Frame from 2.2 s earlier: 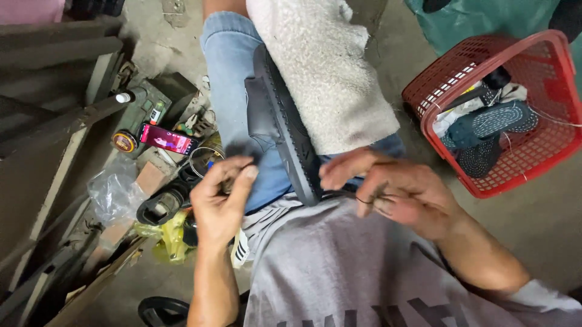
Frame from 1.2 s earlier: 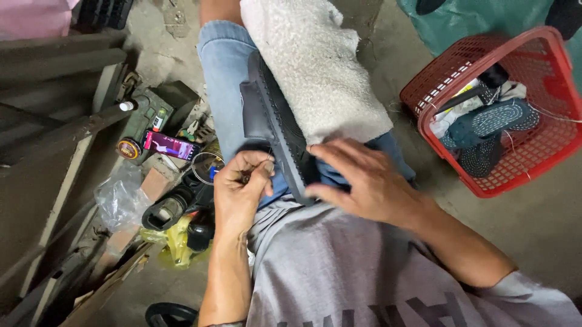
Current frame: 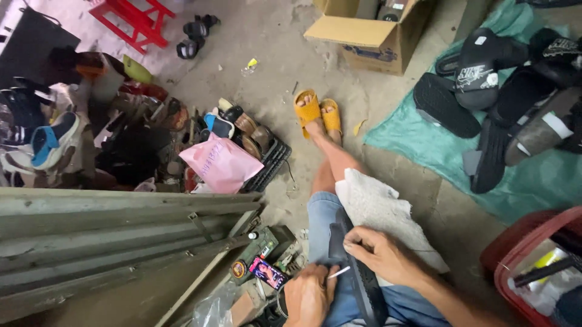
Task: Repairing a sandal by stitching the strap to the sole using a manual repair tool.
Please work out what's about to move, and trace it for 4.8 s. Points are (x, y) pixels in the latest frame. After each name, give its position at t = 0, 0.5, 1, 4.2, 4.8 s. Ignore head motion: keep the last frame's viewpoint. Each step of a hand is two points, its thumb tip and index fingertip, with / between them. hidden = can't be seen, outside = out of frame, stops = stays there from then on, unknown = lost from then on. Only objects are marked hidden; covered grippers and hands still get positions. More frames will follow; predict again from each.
metal stitching awl: (333, 274) (343, 278) (341, 274) (341, 272) (347, 278)
left hand: (334, 272)/(324, 280) (333, 273)/(339, 247) (332, 267)/(338, 241) (337, 260)/(331, 240) (340, 266)/(337, 249)
right hand: (348, 249)/(347, 250) (335, 238)/(334, 234) (360, 222)/(362, 221) unknown

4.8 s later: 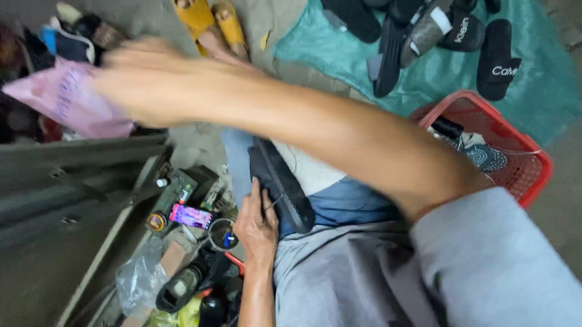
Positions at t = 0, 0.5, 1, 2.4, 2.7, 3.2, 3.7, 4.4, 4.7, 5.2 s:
black slide sandal: (277, 182) (282, 182) (280, 180) (276, 167) (275, 160) (274, 169) (274, 169) (279, 166) (281, 165) (272, 160)
metal stitching awl: (272, 204) (271, 205) (269, 205) (265, 202) (263, 195) (270, 198) (266, 199) (264, 198) stops
thin black thread: (293, 159) (313, 122) (310, 122) (301, 120) (302, 118) (332, 147) stops
left hand: (264, 195)/(255, 180) (265, 187)/(259, 175) (263, 188)/(259, 175) (273, 194)/(275, 193) (268, 189)/(270, 186) (278, 190)/(278, 183) (274, 192)/(276, 187) (305, 168)/(310, 163) (270, 184)/(273, 179) (273, 185)/(275, 181)
right hand: (120, 106)/(92, 97) (274, 183)/(269, 170) (273, 172)/(271, 169) (300, 170)/(289, 154) (304, 172)/(295, 170) (342, 199)/(326, 188) (318, 178)/(306, 187) (270, 192)/(266, 184) (301, 221)/(296, 175) (297, 223)/(292, 177)

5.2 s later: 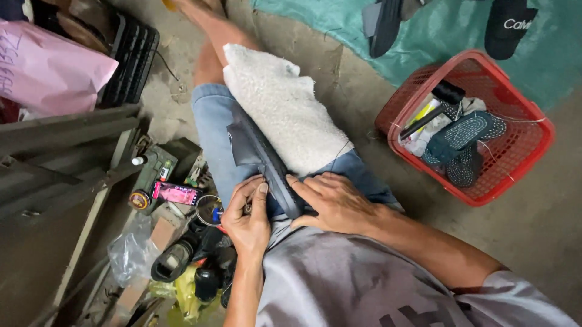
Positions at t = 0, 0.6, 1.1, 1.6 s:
metal stitching awl: (251, 200) (256, 202) (265, 198) (269, 192)
left hand: (264, 186)/(266, 182) (268, 191)/(274, 193) (276, 187)/(278, 185) (279, 183)/(281, 180)
right hand: (291, 226)/(286, 177) (306, 163)/(288, 147) (305, 178)/(298, 186) (298, 162)/(291, 151)

